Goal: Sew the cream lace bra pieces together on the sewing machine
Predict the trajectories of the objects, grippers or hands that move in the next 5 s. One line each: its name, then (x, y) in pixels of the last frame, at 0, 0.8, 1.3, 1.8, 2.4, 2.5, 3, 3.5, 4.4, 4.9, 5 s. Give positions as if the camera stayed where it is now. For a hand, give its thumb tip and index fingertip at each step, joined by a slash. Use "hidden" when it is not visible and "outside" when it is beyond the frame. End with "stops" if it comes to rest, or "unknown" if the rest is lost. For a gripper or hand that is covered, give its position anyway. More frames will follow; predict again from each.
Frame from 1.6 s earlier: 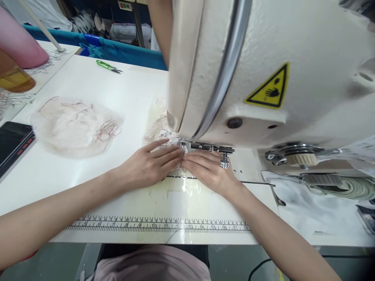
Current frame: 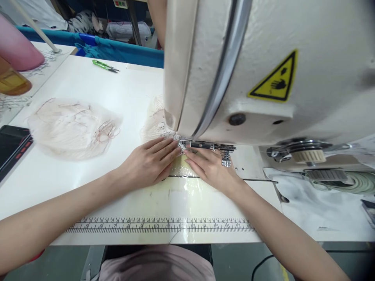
cream lace bra piece: (74, 128) (74, 128) (74, 128) (74, 128) (74, 128) (74, 128) (78, 128) (7, 159) (170, 181) (171, 175) (171, 175)
left hand: (174, 162)/(182, 150) (173, 160)/(180, 147) (173, 159)/(180, 147) (172, 159)/(179, 144) (119, 138)/(117, 137) (100, 136)/(99, 135) (30, 119)/(33, 119) (1, 88)/outside (180, 171)/(187, 155) (181, 165)/(187, 152) (181, 165)/(186, 151)
right hand: (190, 161)/(185, 151) (188, 160)/(185, 149) (186, 162)/(185, 150) (188, 159)/(186, 147) (200, 158)/(193, 147) (199, 158)/(193, 148) (194, 157)/(193, 148) unknown

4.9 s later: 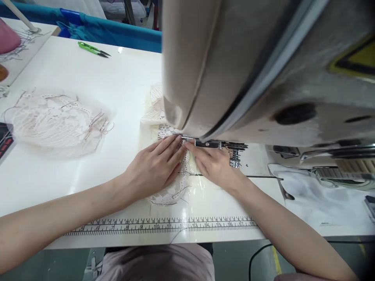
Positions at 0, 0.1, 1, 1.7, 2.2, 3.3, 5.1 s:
cream lace bra piece: (170, 173) (170, 173) (172, 170) (169, 156) (169, 152) (169, 148) hidden
left hand: (181, 163)/(187, 148) (181, 163)/(186, 148) (182, 163)/(188, 145) (156, 196)/(165, 189) (175, 171)/(177, 174) (175, 174)/(184, 166) unknown
right hand: (199, 153)/(186, 144) (199, 152)/(186, 144) (194, 151)/(186, 142) (195, 175)/(189, 175) (189, 177)/(187, 171) (191, 169)/(185, 169) unknown

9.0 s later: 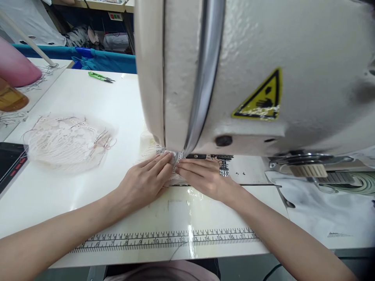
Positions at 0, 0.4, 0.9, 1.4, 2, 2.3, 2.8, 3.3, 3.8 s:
cream lace bra piece: (166, 158) (166, 159) (166, 157) (159, 150) (158, 149) stops
left hand: (169, 173)/(172, 166) (169, 173)/(176, 161) (166, 173)/(178, 159) (167, 173)/(180, 158) (164, 174)/(174, 161) (165, 174)/(174, 161) (167, 173)/(176, 160) (171, 173)/(175, 159) (172, 173)/(179, 160)
right hand: (187, 171)/(177, 171) (188, 169)/(177, 168) (189, 166)/(180, 164) (190, 163)/(184, 161) (187, 168)/(176, 165) (186, 169)/(176, 171) (187, 170)/(178, 170) (190, 167)/(181, 166) (193, 165)/(182, 160)

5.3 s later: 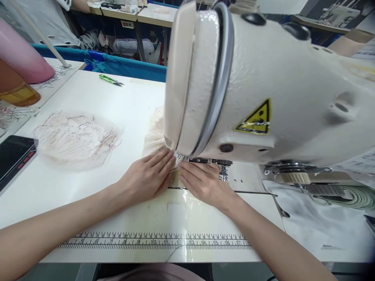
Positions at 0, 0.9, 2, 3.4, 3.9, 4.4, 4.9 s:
cream lace bra piece: (76, 140) (76, 140) (76, 140) hidden (155, 222) (161, 233) (161, 224)
right hand: (183, 176)/(181, 170) (187, 172)/(184, 164) (185, 172)/(183, 162) (196, 177)/(188, 173) (184, 192)/(181, 170) (189, 185)/(172, 180) (190, 183)/(172, 176)

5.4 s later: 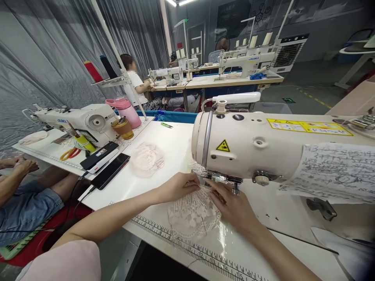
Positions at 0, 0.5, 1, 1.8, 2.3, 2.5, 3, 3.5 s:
cream lace bra piece: (191, 212) (192, 204) (188, 201) (195, 201) (196, 192) (195, 191) (194, 191) (193, 189)
left hand: (200, 188)/(198, 190) (198, 183)/(195, 184) (193, 179)/(189, 180) (204, 200)/(210, 188) (205, 193)/(210, 182) stops
right hand: (215, 192)/(204, 181) (211, 193)/(207, 178) (218, 195)/(208, 196) (221, 193)/(212, 193) (223, 191)/(212, 188) (223, 192)/(211, 188) (221, 193)/(210, 187) (219, 189)/(210, 186)

